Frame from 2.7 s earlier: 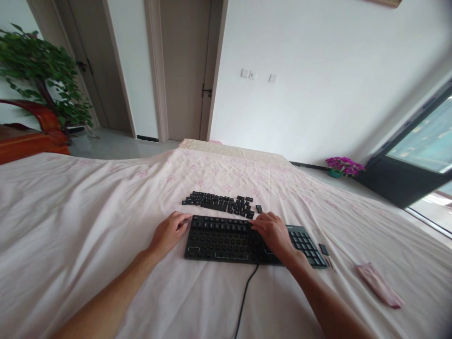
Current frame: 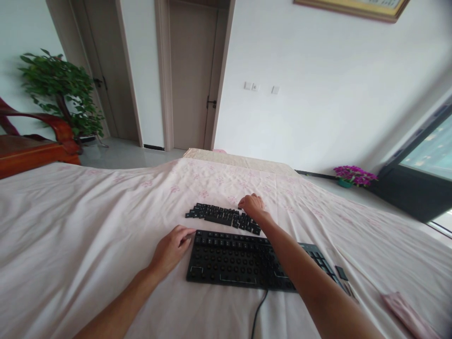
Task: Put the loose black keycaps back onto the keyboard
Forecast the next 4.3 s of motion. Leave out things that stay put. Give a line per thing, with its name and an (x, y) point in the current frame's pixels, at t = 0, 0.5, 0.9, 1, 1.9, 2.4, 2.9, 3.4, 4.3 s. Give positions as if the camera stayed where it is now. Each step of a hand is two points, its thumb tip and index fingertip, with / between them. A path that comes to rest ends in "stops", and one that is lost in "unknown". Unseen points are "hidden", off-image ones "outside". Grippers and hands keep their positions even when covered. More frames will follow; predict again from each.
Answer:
small black keycap: (239, 207) (240, 207) (239, 207) (240, 206) (263, 245) (263, 247) (265, 249) (264, 248) hidden
right hand: (242, 206)/(241, 206) (241, 206)/(241, 207) (240, 206)/(240, 207) (242, 205)/(241, 206) (265, 249)/(263, 250) (265, 250)/(264, 252) (267, 250)/(263, 248) (266, 249)/(264, 247) (274, 256)/(264, 253)

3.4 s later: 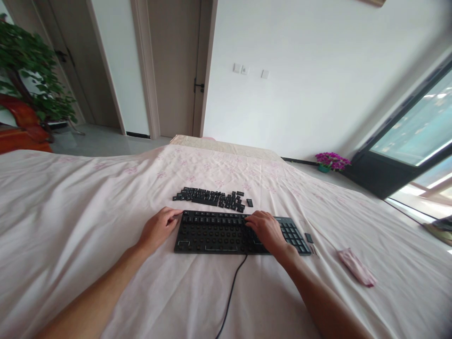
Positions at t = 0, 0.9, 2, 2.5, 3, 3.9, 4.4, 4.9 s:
small black keycap: (234, 193) (234, 193) (230, 189) (251, 212) (251, 220) (251, 221) hidden hidden
right hand: (248, 222)/(246, 221) (254, 227)/(246, 226) (231, 190)/(231, 190) (252, 213)/(249, 210) (252, 224)/(250, 222) (259, 232)/(248, 222) (246, 193)/(243, 193) (242, 192)/(239, 191)

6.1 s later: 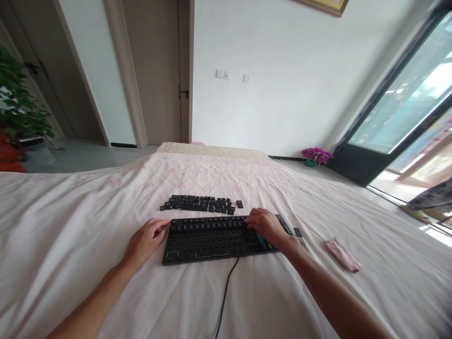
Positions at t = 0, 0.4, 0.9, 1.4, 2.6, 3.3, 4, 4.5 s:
medium-width black keycap: hidden hidden hidden hidden (174, 195) (172, 191) (155, 221) (150, 227)
left hand: (165, 229)/(170, 223) (165, 229)/(170, 223) (163, 230)/(169, 223) (162, 234)/(170, 228) (159, 237)/(172, 226) (156, 236)/(171, 224) (150, 220)/(154, 217) (152, 222)/(153, 224)
right hand: (248, 224)/(246, 225) (249, 224)/(247, 226) (265, 227)/(250, 221) (287, 225)/(283, 215) (277, 224)/(274, 213) (175, 191)/(174, 192) (159, 216)/(159, 220) (157, 227)/(152, 227)

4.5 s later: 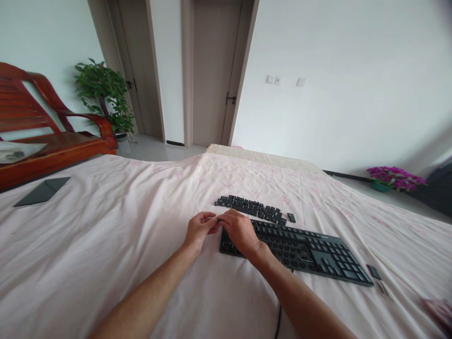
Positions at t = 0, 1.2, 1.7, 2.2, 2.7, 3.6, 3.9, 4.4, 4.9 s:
medium-width black keycap: (219, 219) (226, 226) stops
left hand: (219, 216)/(216, 217) (215, 228)/(221, 227) (216, 228)/(221, 228) (217, 229)/(222, 228) (218, 228)/(222, 228) (223, 228)/(224, 225) (223, 229)/(225, 229) (223, 230)/(229, 229) (218, 233)/(230, 229)
right hand: (222, 221)/(217, 220) (229, 227)/(227, 229) (230, 230)/(227, 231) (229, 230)/(226, 229) (230, 229)/(225, 230) (229, 230)/(225, 231) (233, 234)/(226, 234) (235, 235)/(226, 232) (243, 228)/(232, 224)

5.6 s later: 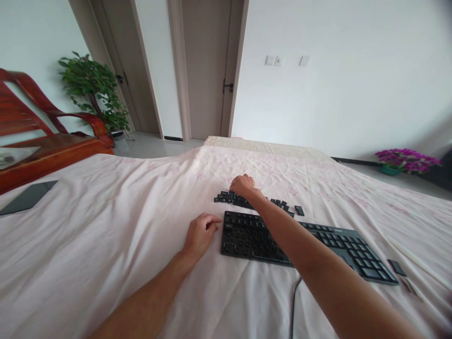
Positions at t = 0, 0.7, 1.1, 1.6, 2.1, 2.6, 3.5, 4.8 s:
small black keycap: hidden (229, 190) (234, 206) (235, 225) stops
right hand: (234, 187)/(233, 187) (230, 188)/(229, 187) (234, 205)/(232, 202) (236, 229)/(235, 227) (240, 232)/(238, 234) (241, 230)/(240, 232) (247, 219)/(238, 217) (236, 194)/(235, 192)

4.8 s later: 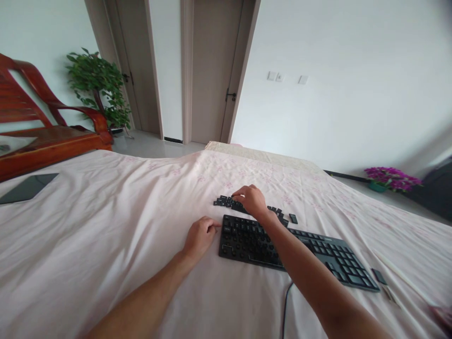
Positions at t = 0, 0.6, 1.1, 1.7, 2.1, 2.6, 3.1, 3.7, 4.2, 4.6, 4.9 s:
small black keycap: (233, 198) (240, 231) stops
small black keycap: hidden hidden hidden hidden hidden hidden (238, 196) (249, 224) (246, 232) stops
right hand: (236, 198)/(235, 197) (242, 233)/(240, 231) (242, 233)/(242, 236) (245, 242)/(240, 239) (251, 206)/(245, 204) (241, 195)/(241, 195) (239, 195)/(239, 195) (250, 223)/(247, 222) (249, 236)/(247, 236) (254, 243)/(245, 236) (262, 219)/(249, 217)

